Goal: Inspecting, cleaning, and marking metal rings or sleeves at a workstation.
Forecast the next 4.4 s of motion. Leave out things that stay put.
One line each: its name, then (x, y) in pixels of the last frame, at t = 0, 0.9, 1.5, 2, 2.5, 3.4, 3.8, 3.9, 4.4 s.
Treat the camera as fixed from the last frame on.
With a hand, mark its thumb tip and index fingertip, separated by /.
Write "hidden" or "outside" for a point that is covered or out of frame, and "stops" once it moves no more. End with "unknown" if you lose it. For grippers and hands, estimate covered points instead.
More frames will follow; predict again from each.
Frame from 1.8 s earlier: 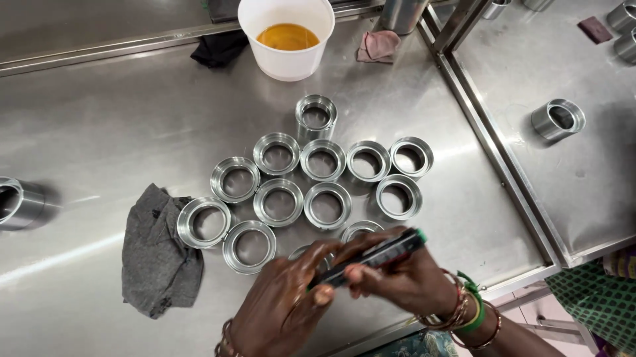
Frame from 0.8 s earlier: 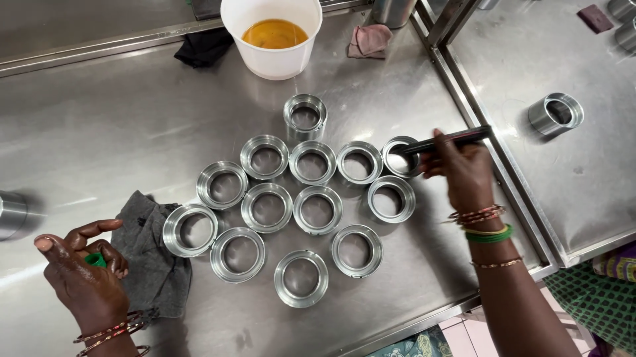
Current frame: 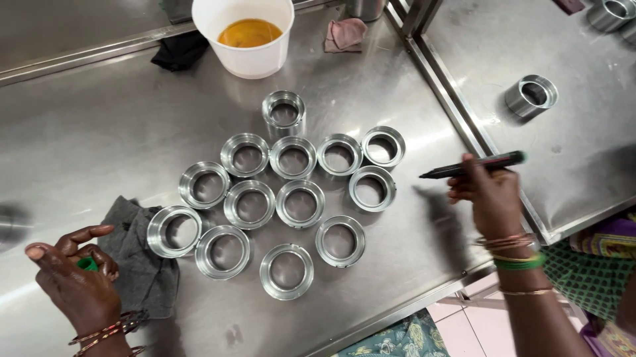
black marker with green end: (474, 166) (206, 228) (149, 240) (114, 247) (141, 240) (246, 269) (423, 97) (417, 74) (416, 87)
green marker cap: (86, 265) hidden hidden hidden hidden hidden (219, 292) (188, 290) (161, 292)
steel sleeve: (532, 97) (532, 97) (532, 97) (503, 84) (436, 76) (337, 114) stops
steel sleeve: hidden hidden (574, 105) (544, 103) (468, 99) (376, 107) stops
left hand: (23, 254)/(102, 250) (96, 307)/(176, 203) unknown
right hand: (460, 161)/(451, 180) (196, 242)/(200, 243) (474, 88)/(513, 57) (484, 108)/(505, 88) (449, 85)/(453, 84) (208, 304)/(198, 281) (388, 110)/(375, 119) (414, 60)/(394, 78) (404, 81)/(400, 91)

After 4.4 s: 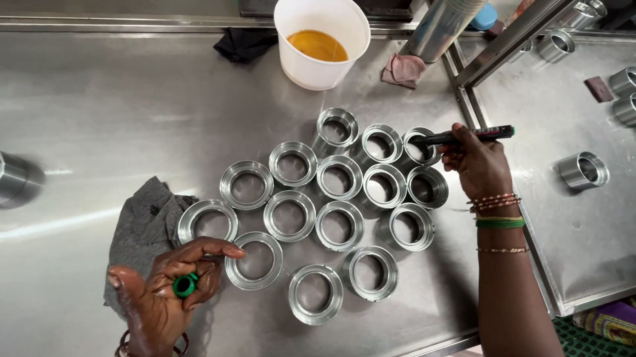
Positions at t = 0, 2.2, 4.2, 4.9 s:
black marker with green end: (465, 136) (238, 320) (226, 124) (226, 124)
green marker cap: (184, 286) (173, 304) (200, 93) (200, 93)
small pink cloth: (402, 70) (402, 70) (352, 12) (332, 22)
grey rag: (147, 238) (147, 238) hidden outside
left hand: (115, 269)/(228, 258) (141, 341)/(156, 260) unknown
right hand: (456, 127)/(448, 135) (294, 352)/(281, 342) outside (335, 23)/(334, 24)

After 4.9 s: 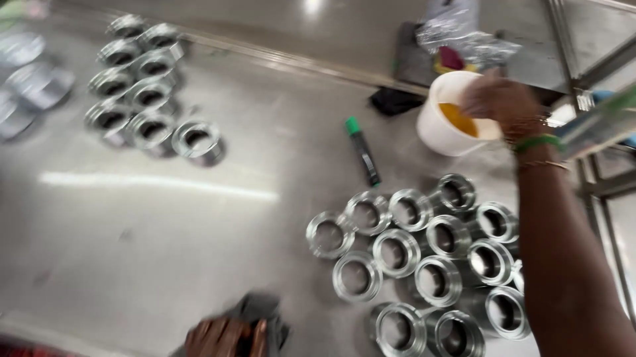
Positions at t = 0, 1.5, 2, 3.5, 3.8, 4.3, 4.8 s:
small pink cloth: (477, 97) (376, 268) (431, 261) (377, 265) (400, 274) (444, 292) (430, 311)
grey rag: (253, 319) (247, 350) stops
steel sleeve: (368, 213) (368, 213) (368, 213) (310, 264) (372, 285) (328, 274) (205, 266)
steel sleeve: (396, 253) (396, 253) (396, 253) (396, 253) (396, 253) (402, 253) (341, 271)
steel sleeve: (330, 235) (283, 254) (60, 207) hidden hidden hidden hidden
steel sleeve: (357, 277) (357, 277) (368, 280) (81, 225) (81, 225) (81, 225) hidden
left hand: (259, 323)/(247, 328) (296, 256)/(280, 213) (374, 304)/(357, 240) (316, 274)/(297, 217) (349, 297)/(346, 247) (315, 271)/(292, 227) (335, 294)/(318, 230)
right hand: (481, 99)/(478, 99) (405, 233)/(387, 218) (438, 227)/(430, 215) (356, 230)/(342, 216) (359, 247)/(340, 233) (420, 240)/(387, 230) (356, 247)/(338, 235)

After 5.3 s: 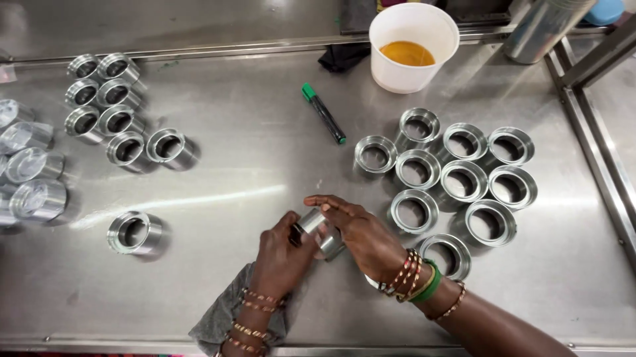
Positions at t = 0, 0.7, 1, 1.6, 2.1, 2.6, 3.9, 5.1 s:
small pink cloth: (323, 238) (346, 181) (312, 211) (309, 239) (317, 256) (401, 177) (337, 220) (324, 249)
steel sleeve: (376, 156) (376, 155) (287, 226) (316, 226) (325, 245) (214, 228) (122, 239) (122, 239)
steel sleeve: (417, 170) (417, 170) (417, 170) (417, 170) (417, 170) (413, 163) (301, 222) (155, 197)
steel sleeve: (318, 230) (174, 220) (106, 214) (106, 214) (106, 214) (106, 214) hidden hidden
steel sleeve: (413, 212) (413, 212) (413, 212) (413, 212) (413, 212) (413, 212) (413, 212) (316, 242)
left hand: (321, 229)/(304, 224) (191, 230)/(154, 202) (289, 248)/(244, 197) (338, 246)/(305, 224) (309, 226)/(300, 219) (237, 237)/(204, 208) (318, 234)/(298, 197) (321, 237)/(293, 213)
right hand: (325, 205)/(304, 206) (350, 164)/(338, 151) (315, 191)/(306, 181) (324, 199)/(305, 196) (330, 213)/(312, 211) (401, 157)/(390, 144) (350, 208)/(334, 193) (334, 206)/(317, 207)

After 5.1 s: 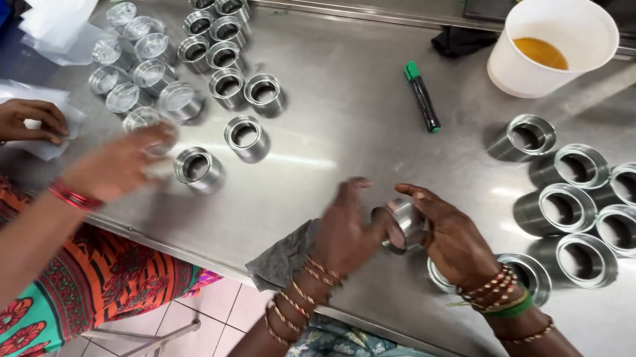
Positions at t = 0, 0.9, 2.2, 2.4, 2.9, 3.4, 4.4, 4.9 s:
small pink cloth: (396, 234) (403, 222) (480, 148) (423, 205) (427, 211) (431, 218) (426, 231) (423, 238)
steel sleeve: (528, 137) (528, 137) (525, 132) (420, 190) (399, 221) (395, 216) hidden hidden
steel sleeve: (564, 209) (564, 209) (564, 209) (564, 209) (564, 209) (564, 209) (412, 212) (435, 231)
steel sleeve: (402, 224) (175, 174) hidden hidden hidden hidden hidden hidden
steel sleeve: (444, 273) (379, 225) (248, 173) stops
left hand: (400, 221)/(375, 190) (385, 258)/(372, 196) (323, 194)/(287, 148) (396, 225)/(363, 160) (390, 242)/(409, 200) (414, 239)/(399, 190) (395, 237)/(426, 206) (446, 255)/(429, 200)
right hand: (420, 195)/(398, 191) (416, 206)/(401, 196) (499, 125)/(482, 118) (436, 179)/(419, 169) (416, 199)/(402, 184) (451, 212)/(433, 192) (439, 195)/(429, 193) (448, 207)/(420, 199)

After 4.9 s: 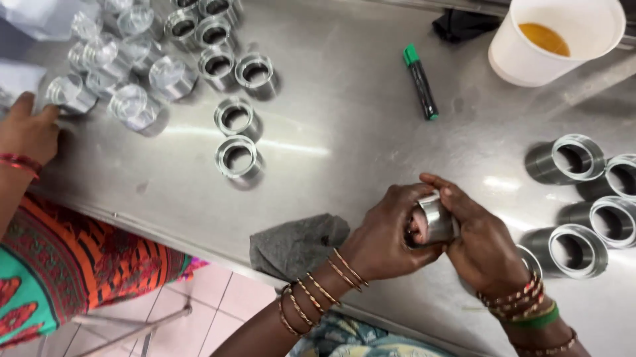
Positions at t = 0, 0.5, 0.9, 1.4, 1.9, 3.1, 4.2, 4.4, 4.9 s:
small pink cloth: (419, 226) (588, 179) (429, 220) (404, 223) (435, 209) (394, 218) (518, 201) (404, 220) hidden
steel sleeve: (433, 219) (302, 132) (293, 120) stops
steel sleeve: (611, 223) (611, 223) (611, 223) (611, 223) (611, 223) (611, 223) (571, 208) (439, 195) (412, 216)
steel sleeve: (574, 160) (574, 160) (423, 215) (416, 214) (403, 193) (311, 151) stops
steel sleeve: (622, 178) (622, 178) (622, 178) (622, 178) (622, 178) (405, 209) (270, 135) (263, 130) (263, 130)
left hand: (442, 244)/(428, 188) (327, 163)/(318, 118) (414, 232)/(407, 166) (418, 228)/(408, 193) (399, 217)/(385, 175) (419, 222)/(404, 187) (290, 145)/(252, 113) (343, 190)/(318, 134) (398, 243)/(414, 200)
right hand: (446, 196)/(418, 186) (597, 161)/(596, 144) (442, 199)/(424, 179) (432, 188)/(404, 183) (469, 195)/(447, 178) (427, 188)/(401, 184) (526, 195)/(523, 177) (416, 211)/(406, 188) (434, 192)/(412, 180)

